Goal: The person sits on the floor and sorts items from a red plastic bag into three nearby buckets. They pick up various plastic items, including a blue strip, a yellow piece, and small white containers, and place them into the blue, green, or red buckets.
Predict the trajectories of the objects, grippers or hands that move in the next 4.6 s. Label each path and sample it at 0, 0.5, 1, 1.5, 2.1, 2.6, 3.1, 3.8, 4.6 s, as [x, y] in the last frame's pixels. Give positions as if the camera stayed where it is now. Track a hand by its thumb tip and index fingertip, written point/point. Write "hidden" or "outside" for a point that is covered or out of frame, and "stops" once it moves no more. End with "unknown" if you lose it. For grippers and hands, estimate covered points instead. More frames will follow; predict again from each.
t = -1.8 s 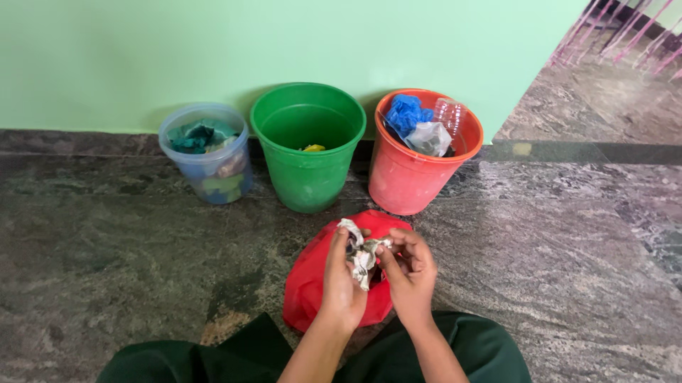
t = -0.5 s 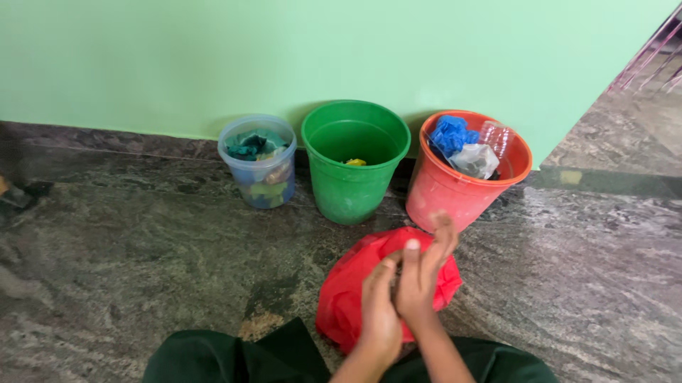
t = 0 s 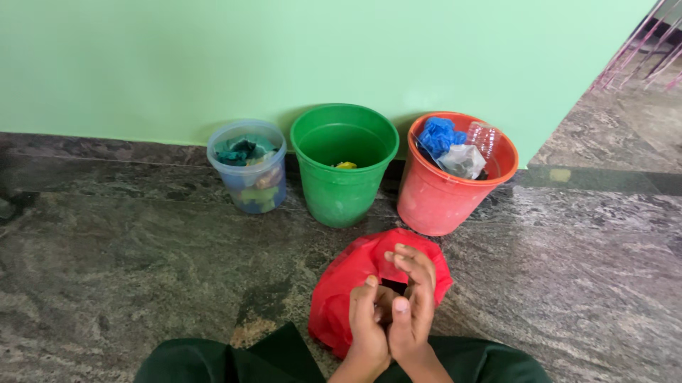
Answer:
red plastic bag: [352, 282] [352, 282] [352, 282] [352, 282] [352, 282] [352, 282] [352, 282] [384, 280] [380, 285]
crumpled newspaper scrap: hidden [379, 284] hidden hidden [374, 158] [359, 141] hidden hidden hidden
left hand: [369, 281]/[378, 312] [388, 260]/[345, 203] [297, 247]/[319, 221] [276, 250]/[300, 226] [231, 268]/[247, 251] [227, 264]/[238, 248] [265, 260]/[271, 250] [340, 280]/[346, 254] [349, 297]/[347, 299]
right hand: [402, 296]/[402, 258] [369, 286]/[386, 234] [324, 315]/[344, 292] [390, 212]/[392, 247] [413, 146]/[379, 150] [415, 133]/[385, 147] [432, 168]/[397, 164] [429, 298]/[428, 278] [429, 288]/[426, 279]

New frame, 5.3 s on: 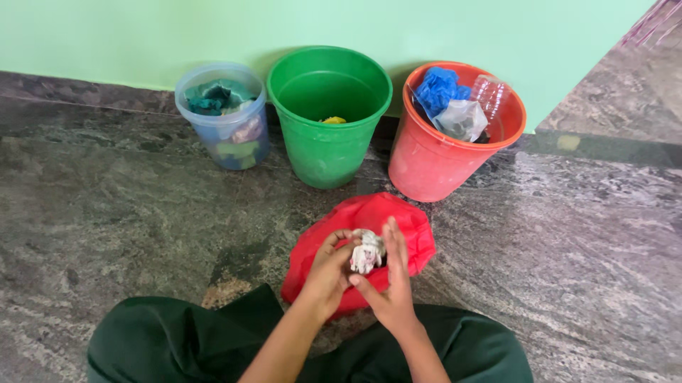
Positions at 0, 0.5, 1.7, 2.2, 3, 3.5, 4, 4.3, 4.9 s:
red plastic bag: [357, 245] [357, 245] [357, 245] [357, 245] [357, 245] [357, 245] [357, 245] [360, 255] [372, 238]
crumpled paper with pink print: [367, 252] hidden hidden [302, 272] [340, 138] hidden hidden hidden hidden
left hand: [354, 243]/[355, 236] [321, 260]/[371, 261] [323, 256]/[342, 259] [291, 240]/[302, 278] [341, 140]/[338, 114] [335, 124]/[310, 100] [367, 273]/[369, 264] [337, 278]/[335, 255] [344, 271]/[349, 220]
right hand: [354, 276]/[386, 227] [366, 237]/[359, 245] [343, 237]/[361, 209] [435, 233]/[384, 233] [516, 274]/[475, 250] [514, 271]/[476, 252] [394, 286]/[381, 279] [384, 260]/[371, 251] [411, 246]/[416, 206]

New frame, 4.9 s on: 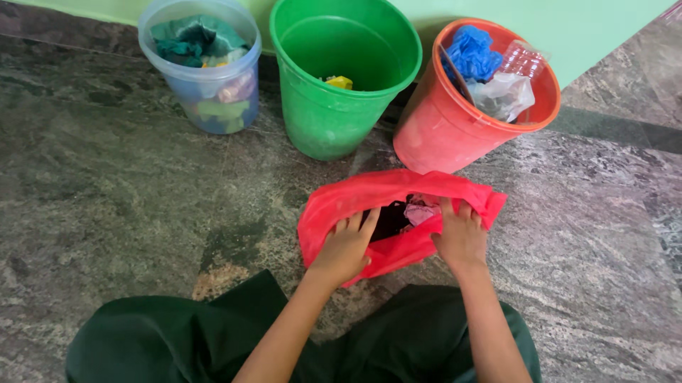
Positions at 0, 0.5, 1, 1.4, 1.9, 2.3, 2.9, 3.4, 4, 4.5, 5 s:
red plastic bag: [389, 221] [388, 229] [389, 235] stops
white paper slip: [421, 210] [413, 216] [402, 225] [385, 260] [402, 285] [417, 309] hidden hidden [457, 258] hidden hidden
left hand: [367, 262]/[374, 206] [378, 244]/[386, 189] [380, 215]/[394, 196] [355, 220]/[379, 247] [386, 230]/[422, 230] [350, 240]/[395, 214] [422, 229]/[448, 212] [399, 220]/[439, 206] [415, 223]/[448, 207] [397, 246]/[421, 258] [393, 220]/[401, 237]
right hand: [436, 233]/[446, 191] [417, 223]/[414, 203] [418, 235]/[420, 210] [393, 264]/[429, 243] [390, 324]/[408, 267] [410, 346]/[419, 304] [447, 277]/[442, 292] [454, 255]/[435, 271] [443, 243]/[489, 226] [444, 283]/[451, 222] [426, 271]/[420, 233]

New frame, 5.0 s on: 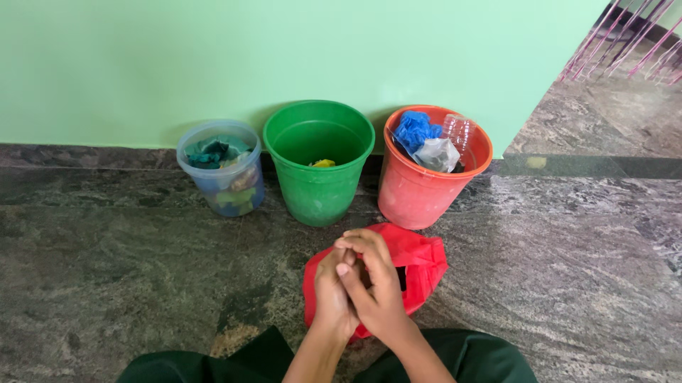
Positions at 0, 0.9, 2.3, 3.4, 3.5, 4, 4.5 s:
red plastic bag: [377, 272] [377, 272] [377, 272] [375, 280] [373, 280] [347, 291] [309, 318]
black sock: [400, 279] [400, 279] [400, 279] [380, 272] [380, 271] [367, 280] [390, 246]
left hand: [341, 245]/[348, 257] [284, 279]/[305, 263] [339, 269]/[343, 261] [354, 287]/[348, 252] [355, 284]/[345, 244] [339, 262]/[334, 225] [378, 269]/[367, 241]
right hand: [343, 267]/[342, 244] [301, 349]/[305, 307] [406, 244]/[388, 235] [374, 301]/[362, 274] [373, 300]/[367, 281] [377, 281]/[363, 263] [396, 249]/[399, 235]

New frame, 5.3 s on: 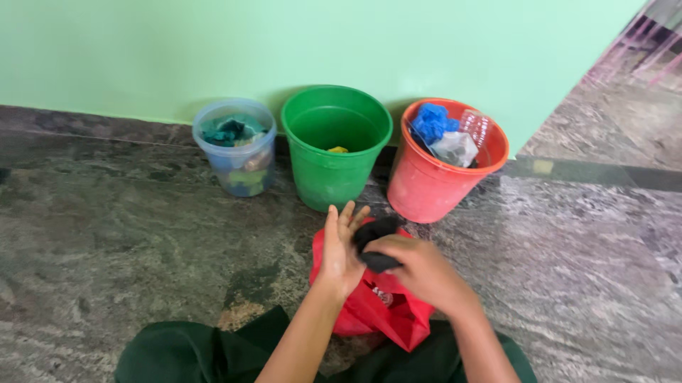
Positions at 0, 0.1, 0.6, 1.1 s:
black sock: [378, 244] [418, 231] [340, 237] [239, 110]
left hand: [331, 212]/[349, 203] [322, 208]/[335, 200] [318, 215]/[316, 206] [192, 111]/[229, 117]
right hand: [396, 272]/[371, 250] [461, 249]/[438, 212] [352, 272]/[338, 237] [372, 294]/[369, 274]

